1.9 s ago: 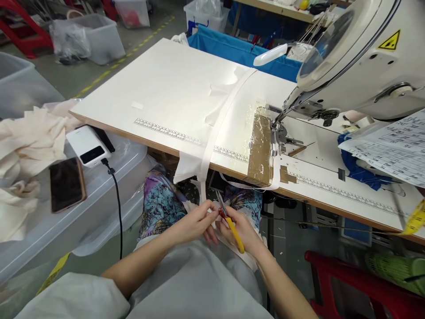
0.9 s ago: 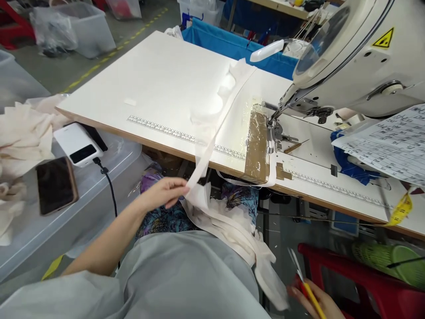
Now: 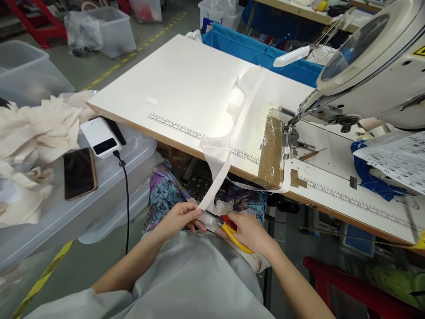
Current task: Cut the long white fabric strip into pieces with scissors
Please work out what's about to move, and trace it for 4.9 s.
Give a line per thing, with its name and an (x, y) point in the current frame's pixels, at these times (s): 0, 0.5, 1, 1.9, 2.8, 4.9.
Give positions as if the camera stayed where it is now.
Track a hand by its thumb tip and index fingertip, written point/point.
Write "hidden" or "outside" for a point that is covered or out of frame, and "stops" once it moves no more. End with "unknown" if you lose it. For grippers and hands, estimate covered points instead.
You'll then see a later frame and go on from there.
scissors with yellow and red handles: (230, 230) (229, 228) (243, 236) hidden (234, 233) outside
long white fabric strip: (227, 151) (227, 150) (231, 140) (222, 136) (226, 147) (231, 156)
left hand: (206, 210)/(203, 218) (209, 212)/(204, 219) (199, 181)/(198, 169) (210, 219)/(207, 222) (211, 207)/(204, 218) (244, 114)/(238, 117)
right hand: (216, 229)/(232, 231) (216, 227)/(231, 229) (227, 232)/(244, 238) unknown

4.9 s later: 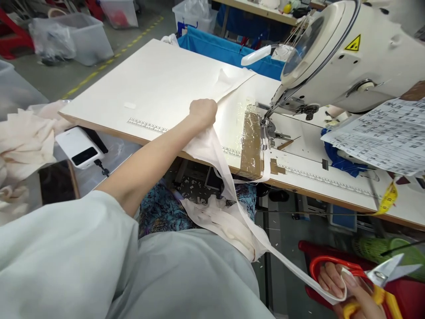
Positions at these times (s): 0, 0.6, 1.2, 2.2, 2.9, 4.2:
scissors with yellow and red handles: (369, 284) (267, 254) (228, 227) (224, 225) (245, 231) (227, 225)
long white fabric strip: (216, 152) (214, 142) (214, 148) (218, 135) (183, 134) (190, 140)
left hand: (222, 112)/(218, 115) (205, 210)/(203, 213) (200, 209)/(199, 217) (194, 201)/(194, 199) (188, 203)/(188, 205) (203, 204)/(198, 214)
right hand: (338, 266)/(345, 290) (248, 244)/(254, 251) (212, 231)/(230, 228) (211, 226)/(229, 226) (230, 230)/(240, 235) (212, 227)/(230, 228)

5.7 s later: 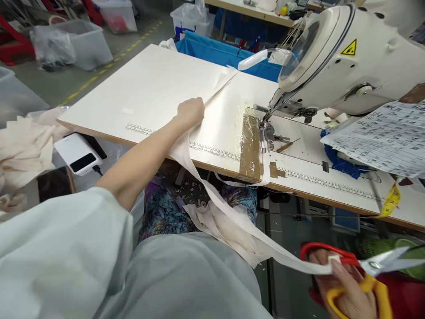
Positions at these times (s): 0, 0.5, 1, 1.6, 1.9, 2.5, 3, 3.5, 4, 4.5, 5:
scissors with yellow and red handles: (359, 279) (296, 274) (224, 230) (218, 226) (215, 225) (234, 233) (239, 235) (231, 230) (229, 233) (226, 233) (224, 232)
long white fabric strip: (185, 155) (208, 141) (206, 145) (206, 145) (206, 145) (208, 139) (186, 142) stops
left hand: (207, 110)/(204, 110) (194, 203)/(192, 211) (192, 214)/(193, 222) (192, 214)/(190, 224) (193, 214)/(192, 224) (192, 177)/(194, 180) (196, 218)/(203, 216) (198, 208)/(196, 215) (203, 212)/(198, 220) (201, 212)/(197, 222) (201, 214)/(196, 224)
right hand: (326, 256)/(331, 270) (280, 260)/(288, 267) (211, 236)/(227, 232) (205, 230)/(225, 228) (202, 228)/(218, 225) (220, 229)/(233, 234) (224, 233)/(235, 237) (216, 232)/(229, 234) (214, 236)/(229, 235) (212, 237)/(228, 234) (210, 235)/(228, 235)

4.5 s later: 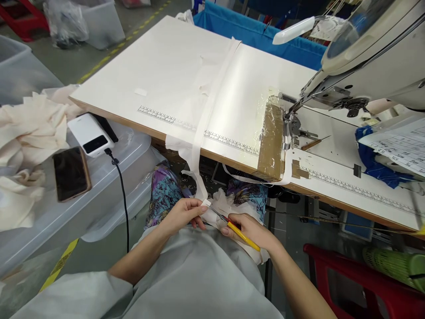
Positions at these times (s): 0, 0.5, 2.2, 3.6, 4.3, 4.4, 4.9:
scissors with yellow and red handles: (235, 229) (233, 228) hidden (222, 223) (244, 238) (248, 237) (252, 235)
long white fabric strip: (199, 133) (199, 133) (216, 139) (217, 142) (212, 133) (205, 128) (204, 130)
left hand: (212, 207)/(207, 216) (211, 208)/(206, 218) (203, 209)/(201, 212) (200, 212)/(199, 220) (197, 173)/(199, 179) (193, 182)/(195, 188) (217, 220)/(217, 219)

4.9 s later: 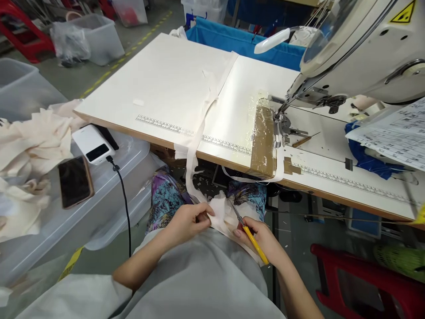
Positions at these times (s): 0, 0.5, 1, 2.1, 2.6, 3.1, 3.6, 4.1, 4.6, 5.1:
scissors with yellow and red handles: (249, 233) (238, 232) (235, 231) (244, 218) (361, 277) (322, 281) (232, 228) (224, 223) stops
long white fabric strip: (198, 135) (198, 137) (198, 138) (200, 134) (189, 146) (206, 140) (206, 146) (206, 144) (206, 145) (208, 141)
left hand: (214, 219)/(214, 219) (215, 212)/(210, 220) (210, 208)/(204, 219) (234, 189)/(224, 191) (201, 102)/(201, 104) (198, 201)/(196, 207) (198, 213)/(200, 218) stops
right hand: (233, 231)/(246, 237) (224, 236)/(238, 236) (221, 232)/(237, 233) (225, 213)/(231, 216) (325, 258)/(321, 262) (300, 267)/(308, 280) (217, 233)/(234, 229) (211, 226)/(227, 224) (211, 226)/(228, 224) (211, 222)/(227, 223)

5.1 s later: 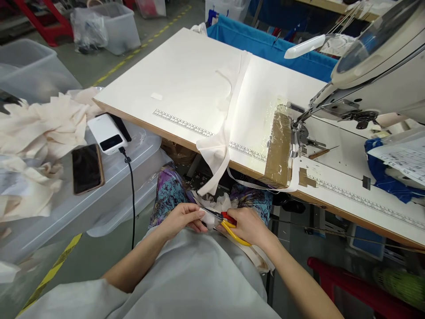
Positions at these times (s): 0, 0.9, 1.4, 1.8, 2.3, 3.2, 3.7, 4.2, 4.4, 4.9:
scissors with yellow and red handles: (228, 224) (253, 236) (244, 233) (242, 233) (239, 234) (244, 226) (382, 312) (292, 270) (247, 243) (239, 233)
long white fabric strip: (222, 142) (202, 132) (218, 138) (216, 138) (215, 138) (217, 136) (207, 148) (231, 143) (231, 148) (229, 148)
left hand: (206, 212)/(206, 220) (209, 211)/(209, 213) (223, 213)/(217, 220) (221, 210)/(217, 218) (216, 210)/(212, 219) (239, 196)/(231, 199) (235, 111)/(233, 112) (212, 210)/(208, 215) (214, 213)/(212, 215) (210, 208)/(207, 215)
right hand: (217, 224)/(233, 226) (240, 231)/(249, 239) (229, 232)/(241, 236) (227, 237)/(240, 237) (223, 236)/(241, 237) (229, 224)/(238, 227) (349, 282)/(345, 291) (276, 260)/(275, 269) (232, 246)/(243, 248) (224, 234)/(240, 235)

